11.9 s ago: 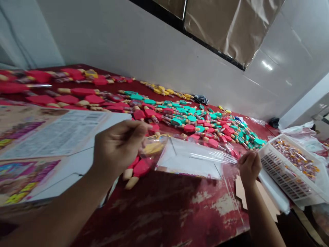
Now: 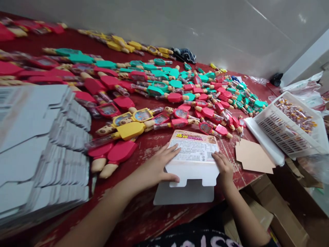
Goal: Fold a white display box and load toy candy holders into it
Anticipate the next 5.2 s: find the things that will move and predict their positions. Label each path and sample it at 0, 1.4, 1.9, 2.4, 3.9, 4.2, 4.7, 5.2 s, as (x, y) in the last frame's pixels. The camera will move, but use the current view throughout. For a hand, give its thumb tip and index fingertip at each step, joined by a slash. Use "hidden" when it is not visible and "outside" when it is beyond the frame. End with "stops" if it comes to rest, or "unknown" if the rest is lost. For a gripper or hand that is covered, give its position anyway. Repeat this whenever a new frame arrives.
white display box with tall lid: (191, 161) (185, 149) (184, 121) (183, 121) (171, 108) stops
brown cardboard insert: (254, 156) (254, 156) (254, 156) (254, 156) (203, 157) (205, 152) (200, 161) (181, 168)
right hand: (218, 163)/(211, 155) (214, 179)/(221, 161) (229, 142)/(251, 123) unknown

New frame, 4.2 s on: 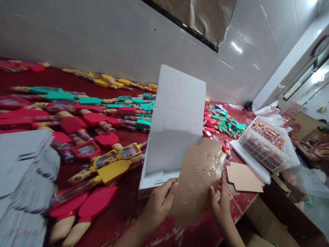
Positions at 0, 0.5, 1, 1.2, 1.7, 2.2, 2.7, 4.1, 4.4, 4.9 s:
white display box with tall lid: (174, 134) (174, 134) (174, 134) (174, 134) (174, 134) (174, 134) (174, 134) (180, 145) (178, 141) (197, 131)
brown cardboard insert: (198, 182) (195, 194) (176, 208) (177, 204) (186, 197) (189, 210) (176, 161) (170, 192) (171, 204) (179, 194)
left hand: (179, 184)/(182, 188) (179, 194)/(188, 194) (172, 204)/(152, 170) (175, 206)/(159, 180) (174, 202)/(163, 190) (170, 199)/(165, 176) (161, 155)/(146, 138) (174, 209)/(167, 182) (159, 229)/(164, 193) (162, 198)/(165, 183)
right hand: (212, 189)/(219, 175) (201, 202)/(198, 185) (193, 225)/(191, 209) (196, 220)/(191, 204) (206, 194)/(230, 169) (219, 206)/(213, 188) (205, 151)/(202, 143) (182, 211)/(179, 177) (178, 229)/(178, 190) (183, 209)/(189, 183)

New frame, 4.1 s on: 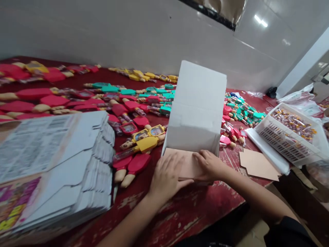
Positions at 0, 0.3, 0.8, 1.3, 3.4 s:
white display box with tall lid: (194, 127) (193, 124) (210, 116) (217, 117) hidden
brown cardboard insert: (186, 165) (187, 176) (194, 170) (199, 170) (197, 165)
yellow toy candy holder: (147, 143) (147, 143) (147, 143) (158, 155) (164, 175)
red toy candy holder: (138, 163) (138, 163) (138, 163) (138, 163) (230, 166)
left hand: (190, 178)/(183, 156) (179, 191)/(182, 165) (179, 168)/(182, 157) (162, 157)/(158, 149) unknown
right hand: (195, 181)/(193, 155) (193, 194)/(193, 165) (197, 181)/(202, 162) (202, 181)/(207, 165) (237, 160)/(238, 158)

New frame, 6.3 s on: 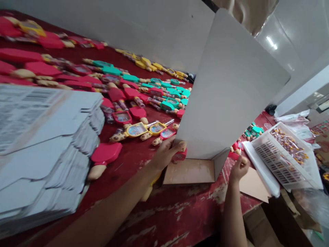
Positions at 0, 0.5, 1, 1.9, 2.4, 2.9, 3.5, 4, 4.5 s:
red toy candy holder: (235, 156) (195, 173) (189, 171) (177, 159) (183, 153) (181, 154) (178, 156) (178, 156) (176, 152)
red toy candy holder: hidden hidden hidden hidden hidden (237, 148) (216, 161) (167, 191) (180, 166)
left hand: (185, 141)/(180, 146) (185, 142)/(180, 146) (184, 142)/(181, 145) (178, 141)/(180, 138) (186, 157)/(190, 158) (185, 159)/(191, 159) (183, 155)/(187, 145) (183, 157)/(187, 147) (168, 156)/(186, 144)
right hand: (242, 156)/(240, 157) (207, 167)/(208, 171) (202, 162)/(203, 168) (189, 164)/(199, 155) (231, 153)/(231, 152) (234, 145)/(235, 148) unknown

